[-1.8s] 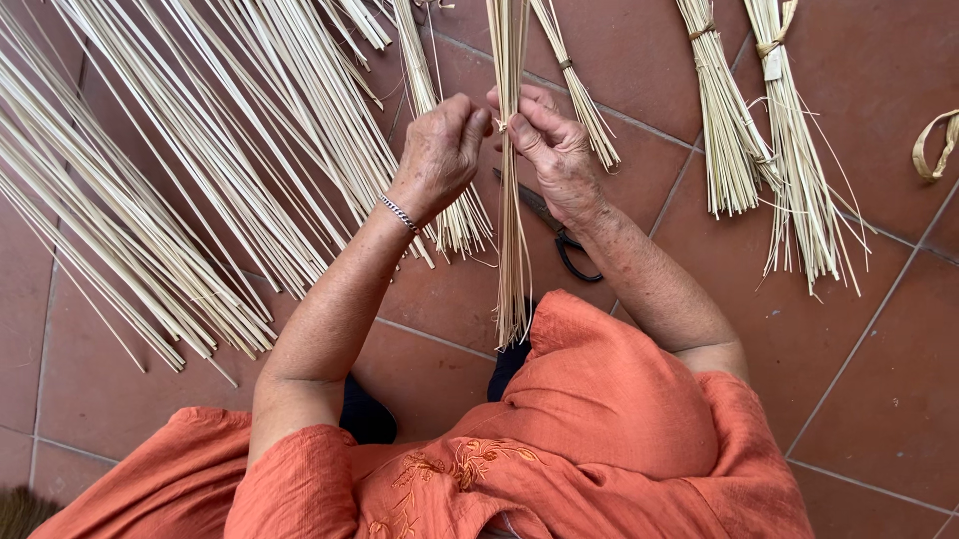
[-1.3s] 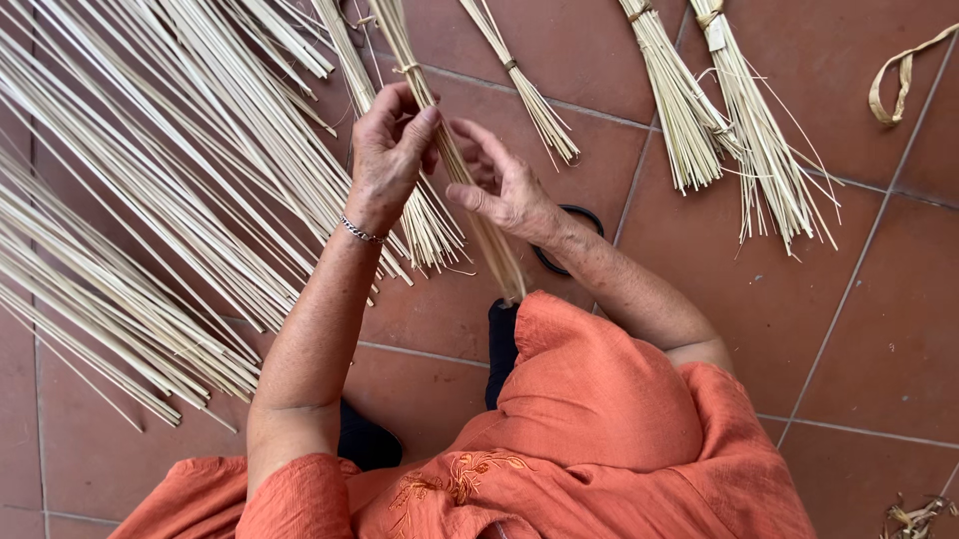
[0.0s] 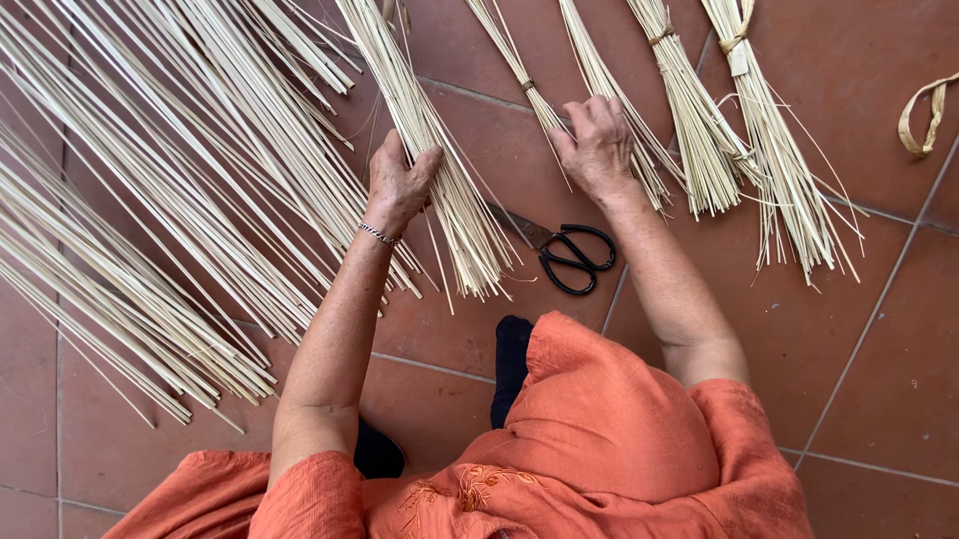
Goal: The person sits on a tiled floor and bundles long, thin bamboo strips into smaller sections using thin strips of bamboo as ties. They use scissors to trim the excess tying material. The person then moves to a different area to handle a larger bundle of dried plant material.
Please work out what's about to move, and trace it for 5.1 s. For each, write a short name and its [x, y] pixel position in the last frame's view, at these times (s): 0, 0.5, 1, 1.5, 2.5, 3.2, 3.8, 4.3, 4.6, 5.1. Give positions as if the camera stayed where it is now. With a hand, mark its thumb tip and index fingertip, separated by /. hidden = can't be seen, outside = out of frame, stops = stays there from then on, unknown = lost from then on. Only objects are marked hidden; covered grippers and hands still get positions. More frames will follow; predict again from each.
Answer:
short thin bamboo bundle with brown tie: [530, 90] [621, 44] [802, 56] [795, 11] stops
thick untied bunch of bamboo strips: [420, 135] [490, 93] [542, 79] [566, 93] [548, 44] [543, 26] [564, 116] stops
white bamboo strip bundle with dark tie: [300, 45] [300, 45] [300, 45] [300, 45] [241, 32] outside [425, 51] [466, 95] [477, 145] [477, 145]
very slim bamboo bundle with pale tie: hidden hidden hidden hidden hidden hidden [476, 25] [486, 65] [472, 90] [472, 90]
long bamboo strip bundle with tan ties: hidden hidden hidden hidden hidden [214, 91] [214, 91] [395, 166] [438, 171] [457, 181]
looped tan fibre tie: hidden hidden hidden hidden hidden hidden [346, 167] [376, 171] [420, 173] [435, 177]
left hand: [436, 147]/[424, 147] [498, 122]/[488, 113] [546, 115]/[535, 111] [561, 138]/[556, 144] [191, 4]/[167, 27] outside [497, 125]/[472, 98] [376, 184]/[365, 167] [423, 183]/[416, 178] [425, 188]/[420, 174]
right hand: [557, 133]/[570, 112] [655, 109]/[659, 98] [804, 77]/[859, 38] [580, 171]/[610, 138] [587, 164]/[595, 125] [587, 163]/[594, 126] [492, 167]/[515, 125] [526, 141]/[522, 115] [461, 175]/[469, 144] [454, 205]/[458, 191]

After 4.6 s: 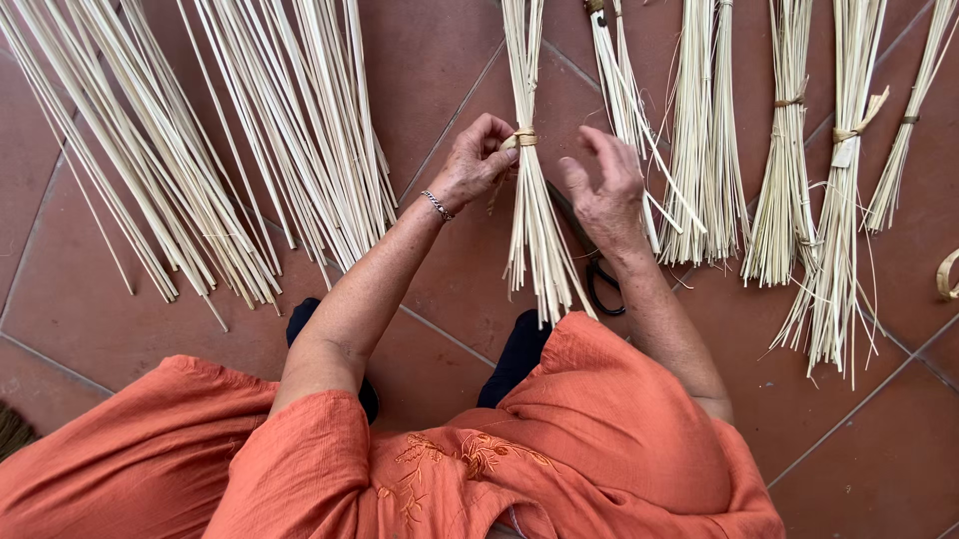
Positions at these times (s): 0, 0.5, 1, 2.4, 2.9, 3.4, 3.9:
long bamboo strip bundle with tan ties: [526, 142] [542, 160] [534, 171] [526, 191] [523, 168] [509, 177] [522, 175]
small splayed bundle of fine bamboo strips: hidden hidden hidden hidden [554, 69] [553, 96] [570, 93]
looped tan fibre tie: [518, 139] [530, 148] [532, 165] [547, 190] [548, 189] [526, 194] [526, 206]
left hand: [515, 150]/[511, 142] [516, 155]/[514, 139] [535, 128]/[520, 119] [547, 161]/[533, 176] [524, 136]/[524, 128] [510, 131]/[513, 115] [520, 150]/[521, 143]
right hand: [561, 157]/[581, 130] [540, 184]/[546, 170] [519, 206]/[541, 183] [550, 175]/[542, 182] [553, 177]/[539, 188] [578, 169]/[573, 173] [541, 156]/[535, 149]

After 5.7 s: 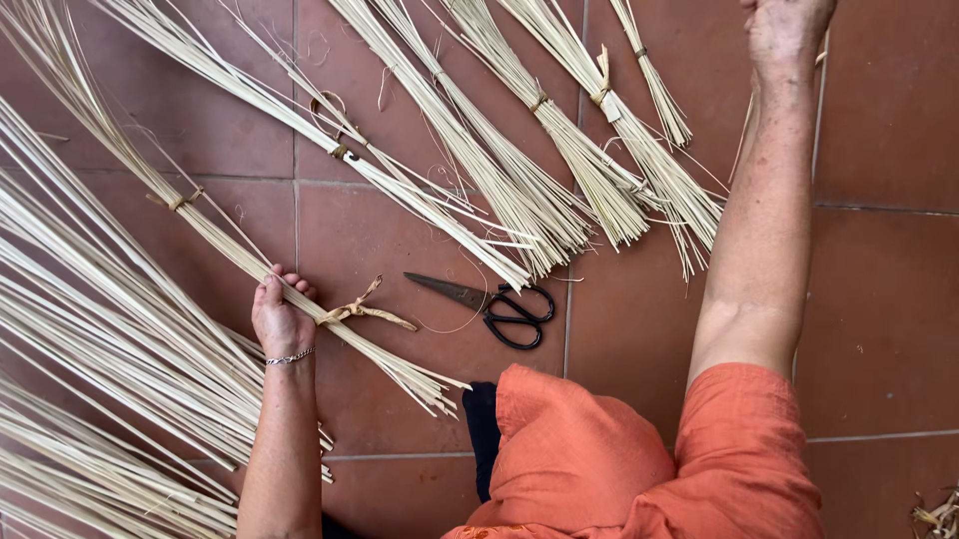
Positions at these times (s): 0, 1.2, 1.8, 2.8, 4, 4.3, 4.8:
white bamboo strip bundle with dark tie: [382, 180] [382, 180] [382, 180] [382, 180] [382, 180] [382, 180] [364, 229]
very slim bamboo bundle with pale tie: [360, 138] [360, 138] [360, 138] [360, 138] hidden hidden [375, 202]
long bamboo strip bundle with tan ties: [255, 266] [273, 267] [219, 367] [213, 290] [297, 323] [236, 320] [236, 320]
small splayed bundle of fine bamboo strips: [746, 135] [531, 175] stops
looped tan fibre tie: [352, 311] [363, 304] [369, 299] [415, 454] stops
left hand: [268, 276]/[278, 270] [284, 268]/[296, 255] [322, 237]/[337, 224] [263, 223]/[260, 218] [347, 279]/[338, 255] [384, 246]/[398, 204] [394, 260]/[407, 247]
right hand: outside [428, 242]/[420, 228] [366, 279]/[357, 286] [448, 438]/[448, 423] [526, 325]/[521, 304] [516, 352]/[508, 319] [506, 335]/[507, 292]

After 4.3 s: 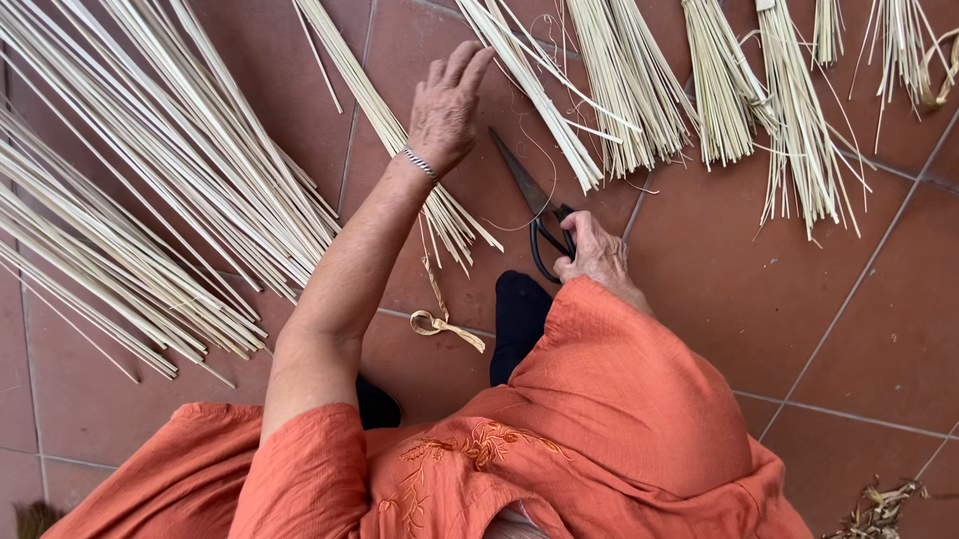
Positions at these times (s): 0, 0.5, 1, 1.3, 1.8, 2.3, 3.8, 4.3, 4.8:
black-handled scissors: [539, 207] [580, 185] [549, 118] [511, 162] [488, 183] [592, 149] [491, 121] [470, 115] [500, 142]
white bamboo strip bundle with dark tie: [529, 82] [449, 69] [442, 76] [445, 70] [440, 63] [429, 70] [429, 109] [426, 103] [439, 85]
very slim bamboo bundle with pale tie: hidden [464, 44] [515, 18] stops
left hand: [457, 102]/[487, 53] [461, 123]/[480, 111] [463, 135]/[467, 120] [427, 96]/[431, 85] [425, 38]/[418, 24] [397, 40]/[400, 44] [396, 76]/[401, 81] [398, 79]/[402, 87] [298, 79]/[279, 51]
right hand: [567, 254]/[570, 217] [574, 229]/[585, 185] [541, 148]/[551, 122] [516, 190]/[525, 154] [500, 204]/[504, 165] [591, 181]/[591, 158] [507, 108]/[487, 142] [477, 105]/[471, 137] [502, 152]/[496, 159]

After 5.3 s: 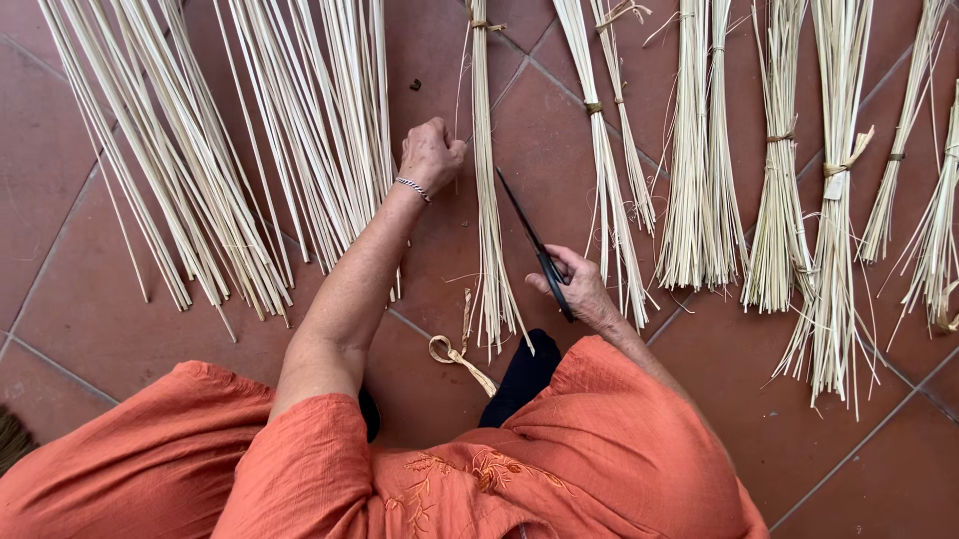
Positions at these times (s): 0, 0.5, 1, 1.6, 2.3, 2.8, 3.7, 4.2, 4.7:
black-handled scissors: [539, 252] [539, 253] [546, 250] [683, 120] [676, 129] [670, 186] outside outside outside
long bamboo strip bundle with tan ties: [484, 172] [484, 172] [484, 172] [480, 64] [481, 72] [486, 118] stops
left hand: [450, 144]/[446, 145] [475, 281]/[471, 288] [489, 261]/[468, 256] outside [469, 6]/outside [455, 99]/[454, 109] [907, 355]/[863, 336] outside unknown
right hand: [532, 278]/[544, 247] [525, 278]/[542, 255] [539, 278]/[543, 256] [654, 138]/[680, 129] [644, 142]/[672, 134] [662, 181]/[641, 202] outside outside outside

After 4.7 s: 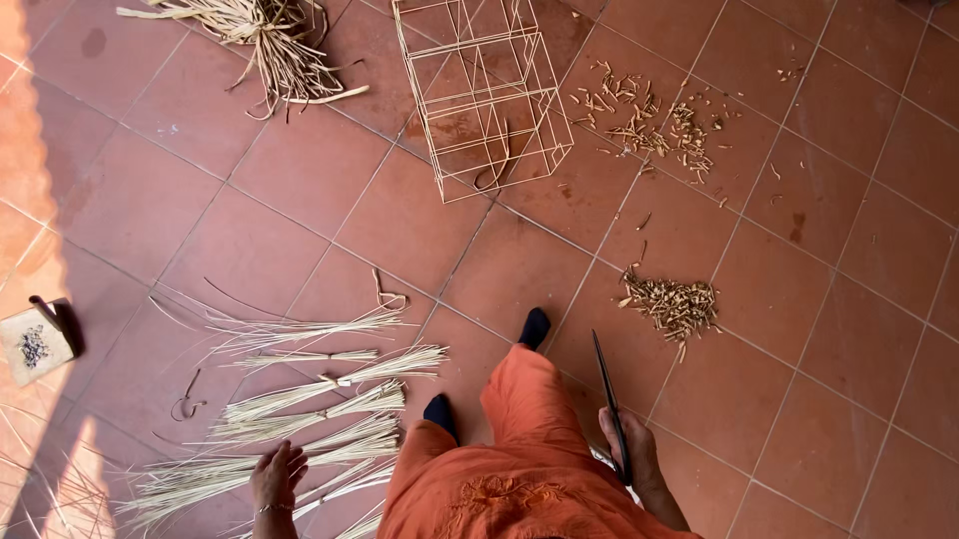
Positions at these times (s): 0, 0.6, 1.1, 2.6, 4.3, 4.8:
black-handled scissors: [613, 412] [750, 207] [790, 30] outside outside outside
left hand: [286, 434]/[289, 434] [446, 219]/[445, 225] [499, 115]/[496, 124] outside [355, 11]/[344, 13] unknown
right hand: [603, 410]/[603, 413] [734, 221]/[739, 211] [781, 42]/[782, 34] outside outside outside

